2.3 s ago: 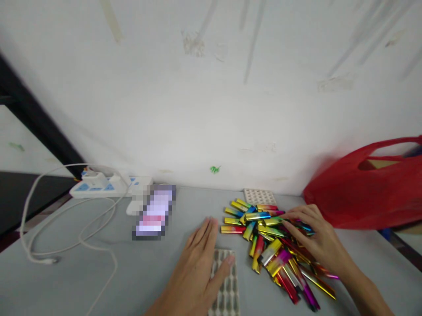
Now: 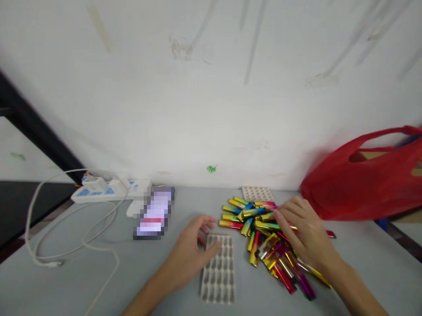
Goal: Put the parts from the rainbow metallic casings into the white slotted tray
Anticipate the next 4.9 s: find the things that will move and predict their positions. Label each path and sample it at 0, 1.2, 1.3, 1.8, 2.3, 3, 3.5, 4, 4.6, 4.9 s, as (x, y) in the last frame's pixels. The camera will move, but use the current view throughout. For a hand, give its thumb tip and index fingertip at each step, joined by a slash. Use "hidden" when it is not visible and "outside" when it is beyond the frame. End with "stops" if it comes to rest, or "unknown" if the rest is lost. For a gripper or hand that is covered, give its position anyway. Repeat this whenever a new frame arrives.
left hand: (217, 242)/(217, 224) (215, 236)/(214, 239) (215, 236)/(213, 240) (217, 238)/(216, 243) (214, 240)/(214, 238) stops
right hand: (275, 214)/(273, 224) (228, 245)/(227, 247) (226, 247)/(226, 251) (225, 250)/(226, 254) (225, 248)/(226, 254) (225, 249)/(226, 255) (225, 249)/(226, 256) (226, 250)/(227, 255) (249, 211)/(247, 202) (250, 214)/(248, 208)

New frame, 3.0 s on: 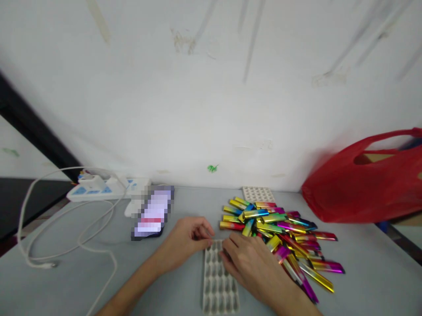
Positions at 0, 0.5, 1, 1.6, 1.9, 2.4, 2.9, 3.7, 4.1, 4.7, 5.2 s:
blue and gold metallic lighter: (256, 213) (256, 213) (256, 213) (252, 213) (253, 212) (253, 214) (253, 214) (245, 217) (239, 221) (236, 224) (243, 227)
right hand: (226, 251)/(227, 258) (226, 252)/(227, 259) (226, 252)/(228, 258) (250, 213)/(248, 203) (252, 216)/(250, 209) (251, 216)/(250, 213) (250, 213)/(249, 213) (238, 218)/(238, 223) (237, 221)/(229, 231) (233, 222)/(230, 229) (246, 212)/(230, 233)

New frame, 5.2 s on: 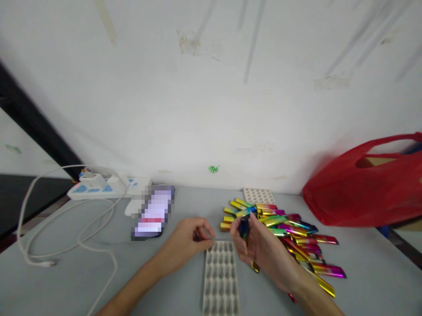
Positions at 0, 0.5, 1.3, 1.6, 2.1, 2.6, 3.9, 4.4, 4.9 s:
blue and gold metallic lighter: (245, 228) (244, 232) (243, 241) (243, 238) (242, 242) (243, 239) (219, 240) (216, 245) (211, 244)
left hand: (216, 244)/(213, 240) (215, 244)/(213, 241) (217, 244)/(213, 241) (217, 243)/(213, 241) (217, 244)/(213, 241) (217, 244)/(213, 241) (215, 266)/(216, 244) (218, 268)/(215, 250) (219, 269)/(215, 249)
right hand: (248, 213)/(232, 235) (242, 217)/(243, 245) (236, 228)/(243, 254) (239, 223)/(243, 252) (235, 228)/(242, 256) (240, 221)/(238, 248) (220, 242)/(214, 232) (216, 254)/(210, 240) (235, 237)/(224, 227)

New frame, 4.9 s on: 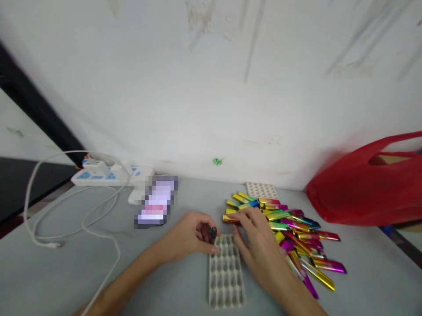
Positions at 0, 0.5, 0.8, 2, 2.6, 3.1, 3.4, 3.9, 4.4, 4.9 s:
red and gold metallic lighter: (231, 219) (230, 227) (228, 221) (246, 229) (243, 225) (248, 228) (245, 226) (246, 224) (244, 227) (243, 237)
right hand: (238, 229)/(227, 219) (240, 228)/(234, 227) (237, 225)/(229, 221) (242, 215)/(234, 229) (251, 208)/(236, 228) (247, 211)/(248, 242) (245, 212)/(244, 241) (254, 211)/(240, 235) (246, 214)/(241, 241) (237, 225)/(244, 252)

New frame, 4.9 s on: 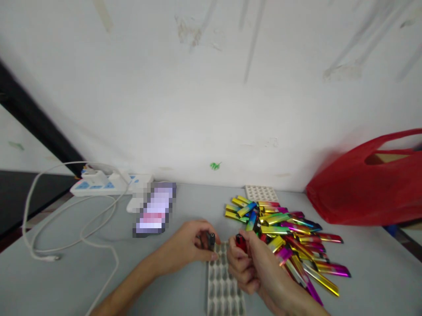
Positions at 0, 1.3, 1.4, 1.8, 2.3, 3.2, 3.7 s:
red and gold metallic lighter: (241, 243) (241, 244) (243, 243) (240, 240) (236, 238) (222, 239) (218, 243)
right hand: (235, 231)/(243, 258) (235, 230)/(242, 258) (236, 231)/(243, 257) (238, 222)/(233, 248) (238, 225)/(226, 227) (222, 243)/(214, 235) (221, 252)/(212, 235)

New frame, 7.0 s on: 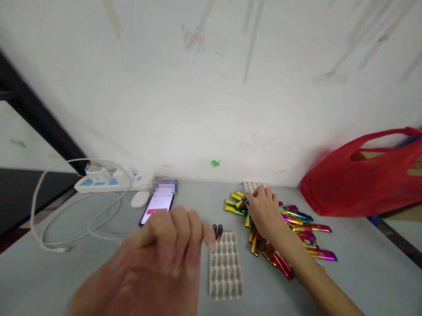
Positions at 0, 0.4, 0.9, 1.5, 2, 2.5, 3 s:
blue, green and gold metallic lighter: (243, 204) (241, 204) (239, 202) (248, 202) (246, 214) (248, 207) (246, 214)
right hand: (253, 202)/(248, 200) (246, 205)/(245, 198) (241, 202)/(240, 200) (246, 195)/(248, 202) (242, 195)/(237, 204) (245, 193)/(248, 218) (240, 202)/(246, 225)

